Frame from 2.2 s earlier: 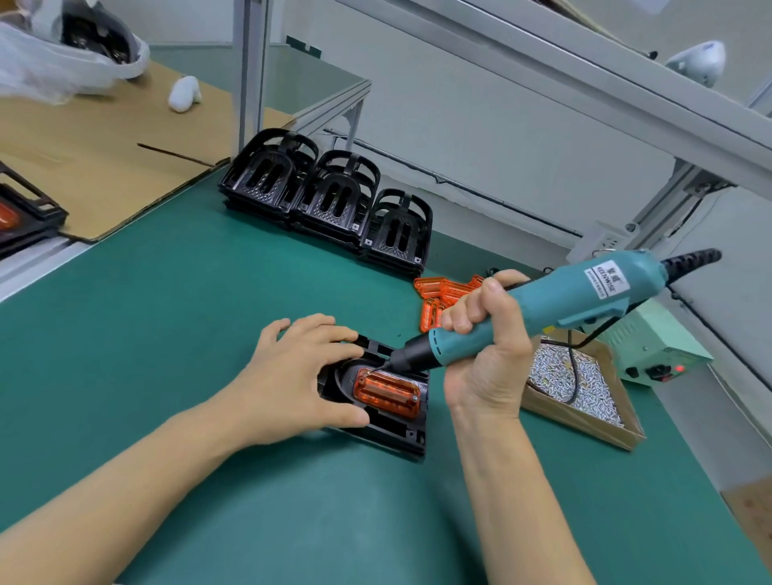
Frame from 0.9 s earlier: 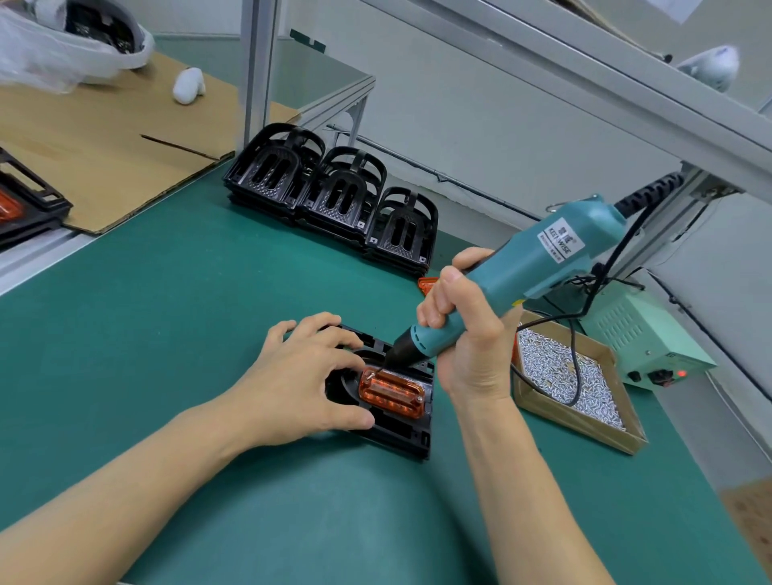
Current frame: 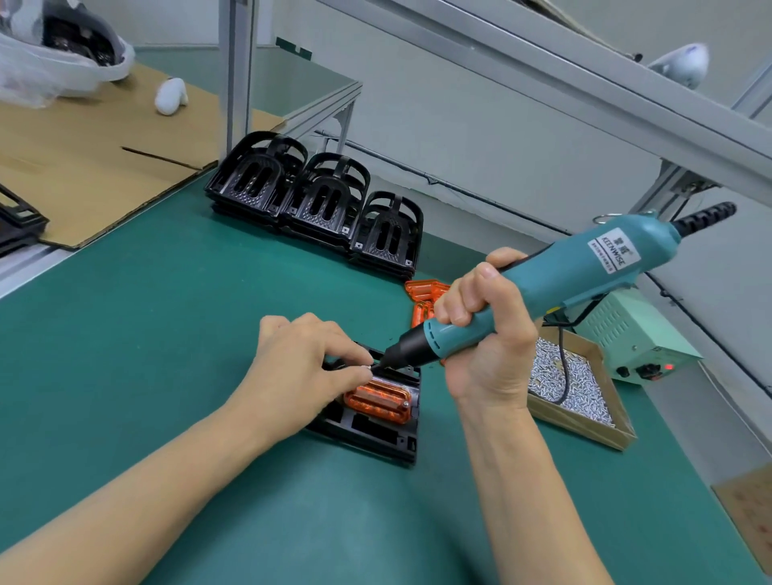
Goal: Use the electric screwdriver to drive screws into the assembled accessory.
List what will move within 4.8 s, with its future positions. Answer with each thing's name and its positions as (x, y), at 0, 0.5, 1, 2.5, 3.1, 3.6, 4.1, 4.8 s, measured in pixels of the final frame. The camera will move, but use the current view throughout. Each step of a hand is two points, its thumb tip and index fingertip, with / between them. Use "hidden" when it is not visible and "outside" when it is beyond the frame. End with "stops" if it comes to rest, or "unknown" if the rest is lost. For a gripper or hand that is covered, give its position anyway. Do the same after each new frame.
teal electric screwdriver: (549, 283) (584, 287) (579, 286) (524, 283) (478, 270) (449, 254) (435, 252) (449, 264)
small silver screw: (370, 367) (364, 333) (368, 332) (362, 379) (352, 384) (350, 385) hidden hidden
left hand: (375, 366)/(382, 370) (359, 341)/(370, 328) (366, 341)/(378, 333) (358, 440)/(359, 341) (356, 439)/(363, 348) stops
right hand: (470, 272)/(489, 262) (551, 248)/(572, 249) (548, 244)/(569, 246) (451, 278)/(472, 266) (414, 275)/(431, 264) (393, 269)/(408, 257) (375, 269)/(386, 248) (380, 285)/(397, 266)

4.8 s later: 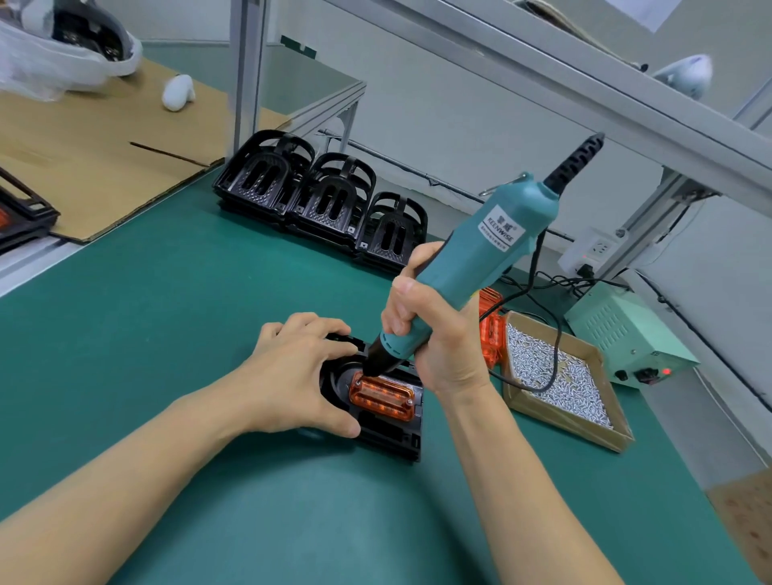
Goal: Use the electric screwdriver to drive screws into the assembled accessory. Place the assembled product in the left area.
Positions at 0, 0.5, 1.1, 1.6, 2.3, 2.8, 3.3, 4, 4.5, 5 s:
teal electric screwdriver: (464, 265) (576, 278) (629, 388) (561, 462) (564, 467) stops
assembled black base with orange reflector: (363, 396) (363, 396) (363, 396) (366, 392) (397, 374) (386, 329) (274, 261) outside outside outside
left hand: (363, 433)/(369, 345) (361, 438)/(368, 345) (358, 450)/(379, 329) (355, 444)/(389, 332) (359, 419)/(434, 307) (337, 343)/(403, 254) (251, 265)/(198, 202) outside outside outside
right hand: (390, 284)/(407, 266) (496, 260)/(515, 247) (609, 337)/(597, 365) (515, 458)/(557, 447) (476, 383)/(481, 325) (411, 333)/(411, 290) (299, 277)/(314, 242) (64, 213)/(32, 172) outside outside

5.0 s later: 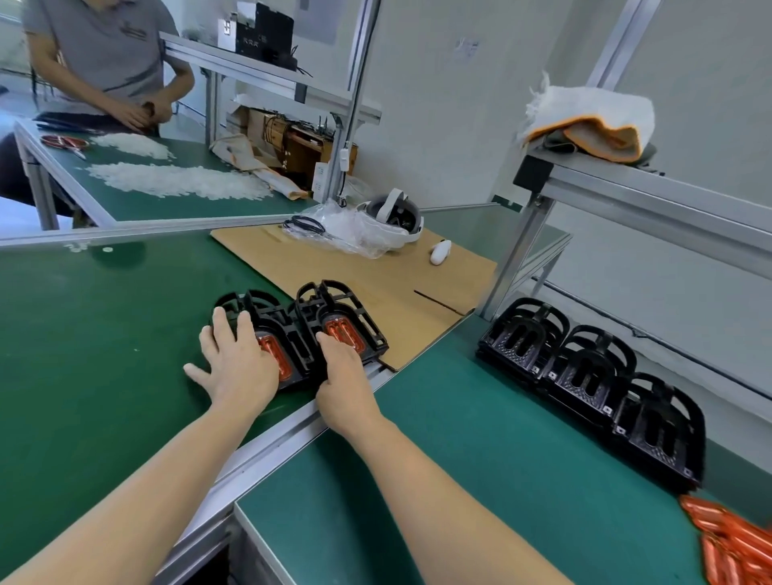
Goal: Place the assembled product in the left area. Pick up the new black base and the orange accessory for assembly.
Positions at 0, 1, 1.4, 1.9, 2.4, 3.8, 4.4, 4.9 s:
black plastic base: (661, 425) (661, 425) (661, 425) (661, 425) (661, 423) (712, 520) outside outside
left hand: (247, 354)/(239, 309) (325, 334)/(304, 298) (402, 349)/(390, 305) (588, 413)/(582, 365) (620, 441)/(626, 397) (725, 490)/(701, 476) (597, 524)/(585, 480) (610, 533)/(582, 466)
right hand: (336, 385)/(320, 333) (361, 363)/(351, 322) (467, 386)/(458, 341) (660, 442)/(660, 401) (718, 474)/(718, 468) (767, 577)/outside outside outside

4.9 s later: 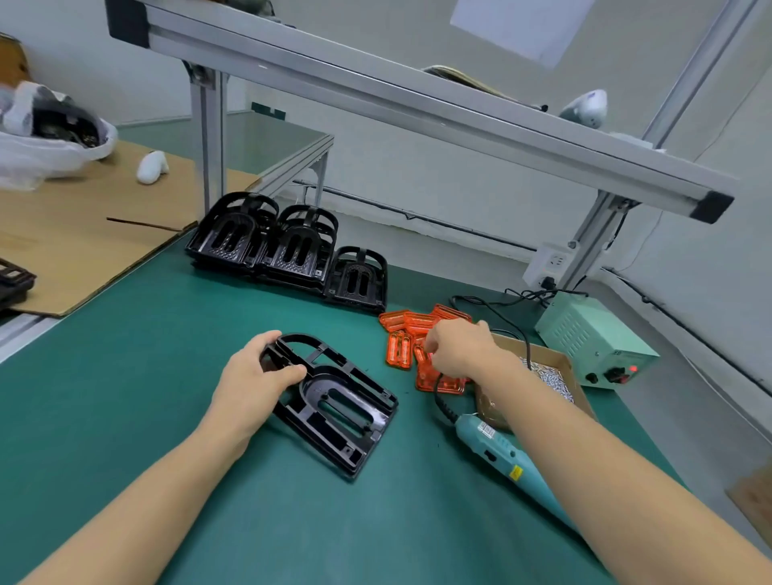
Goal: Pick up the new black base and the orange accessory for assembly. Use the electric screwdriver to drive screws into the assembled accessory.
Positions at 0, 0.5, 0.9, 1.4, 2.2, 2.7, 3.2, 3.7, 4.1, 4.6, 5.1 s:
teal electric screwdriver: (539, 486) (539, 486) (539, 486) (539, 486) (539, 486) (539, 486) (539, 486) (539, 486) (539, 481) (633, 400) outside
black plastic base: (328, 402) (336, 414) (334, 422) (334, 422) (334, 422) (322, 421) (328, 425) (324, 417) stops
orange plastic reflector: (428, 364) (426, 351) (393, 355) (372, 351) (358, 384) (347, 416) (357, 427) (362, 427) (366, 428) (379, 422) (379, 422)
left hand: (304, 365)/(282, 325) (301, 377)/(282, 339) (363, 358)/(363, 338) (354, 350)/(358, 333) (342, 369)/(362, 373) (329, 383)/(350, 383) (358, 425)/(360, 403) (361, 416)/(363, 407) (375, 420)/(379, 406) (400, 380)/(407, 377) (509, 377)/(514, 382)
right hand: (440, 350)/(428, 356) (423, 340)/(417, 332) (386, 339)/(394, 342) (370, 333)/(376, 335) (387, 376)/(378, 361) (363, 418)/(374, 419) (384, 425)/(374, 411) (408, 436)/(405, 400) (533, 511)/(520, 459) (587, 427)/(582, 394) (690, 334)/(723, 337)

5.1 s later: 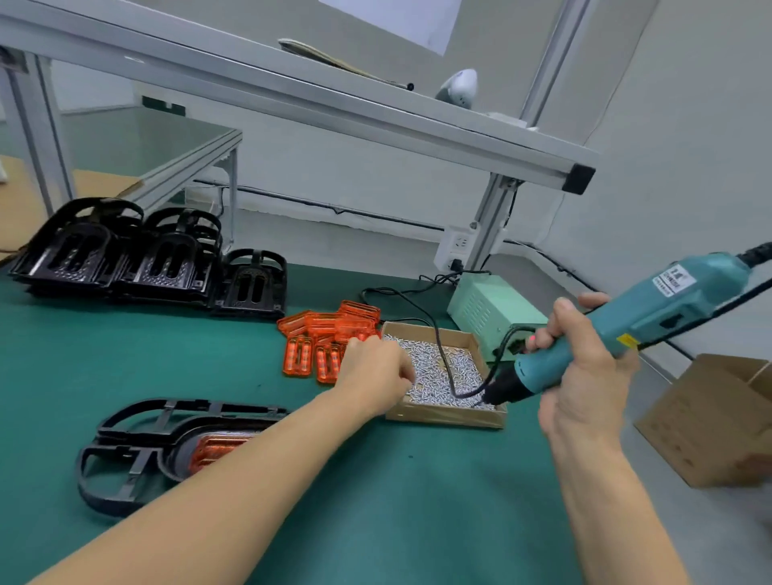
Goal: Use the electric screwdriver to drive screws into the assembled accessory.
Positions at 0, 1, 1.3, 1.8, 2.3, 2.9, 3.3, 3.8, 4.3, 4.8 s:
teal electric screwdriver: (615, 328) (591, 340) (592, 342) (505, 325) (488, 323) (476, 333) (445, 327) (382, 328) (346, 328) (283, 305)
small silver screw: hidden hidden (380, 370) (319, 391) (307, 398) (296, 397) (280, 394) (262, 436) (242, 455) hidden
left hand: (411, 368)/(417, 372) (418, 376)/(421, 379) (383, 374)/(383, 368) (315, 409)/(321, 389) (307, 416)/(312, 397) (297, 410)/(303, 391) (280, 405)/(285, 392) (259, 474)/(261, 466) (252, 471)/(266, 469) (253, 471)/(268, 467)
right hand: (553, 304)/(578, 303) (534, 316)/(556, 320) (540, 308)/(562, 315) (476, 288)/(494, 297) (453, 288)/(475, 289) (436, 302)/(456, 298) (407, 300)/(427, 293) (347, 320)/(364, 305) (308, 329)/(321, 313) (250, 329)/(259, 309)

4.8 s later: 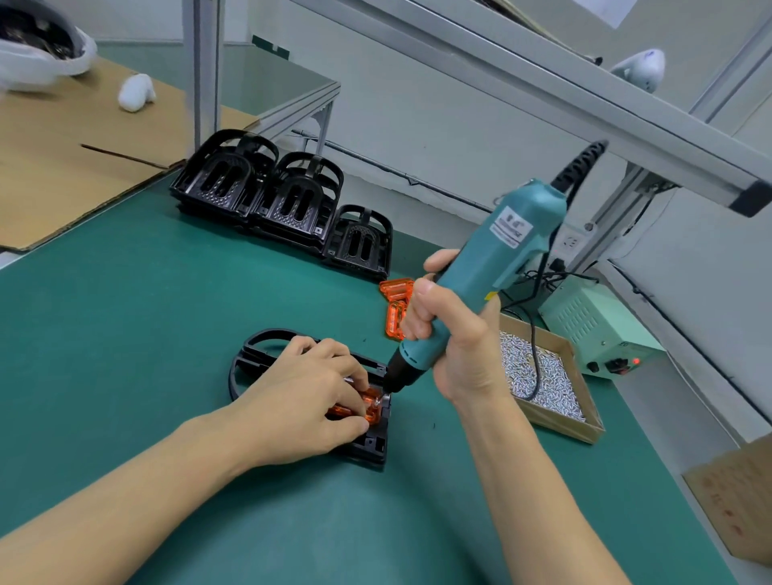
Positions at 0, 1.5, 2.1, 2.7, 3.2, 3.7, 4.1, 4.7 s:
teal electric screwdriver: (476, 275) (507, 302) (673, 310) (738, 365) (728, 376) (726, 378) (738, 383) (711, 371)
left hand: (374, 420)/(375, 418) (393, 431)/(387, 423) (411, 423)/(397, 412) (502, 368)/(503, 369) (494, 367)/(498, 374) (491, 362)/(500, 371) (512, 361)/(512, 372) (456, 352)/(462, 345)
right hand: (408, 289)/(426, 271) (437, 303)/(454, 292) (593, 280)/(613, 290) (667, 325)/(683, 339) (662, 335)/(679, 350) (656, 337)/(673, 351) (660, 339)/(684, 355) (657, 318)/(685, 336)

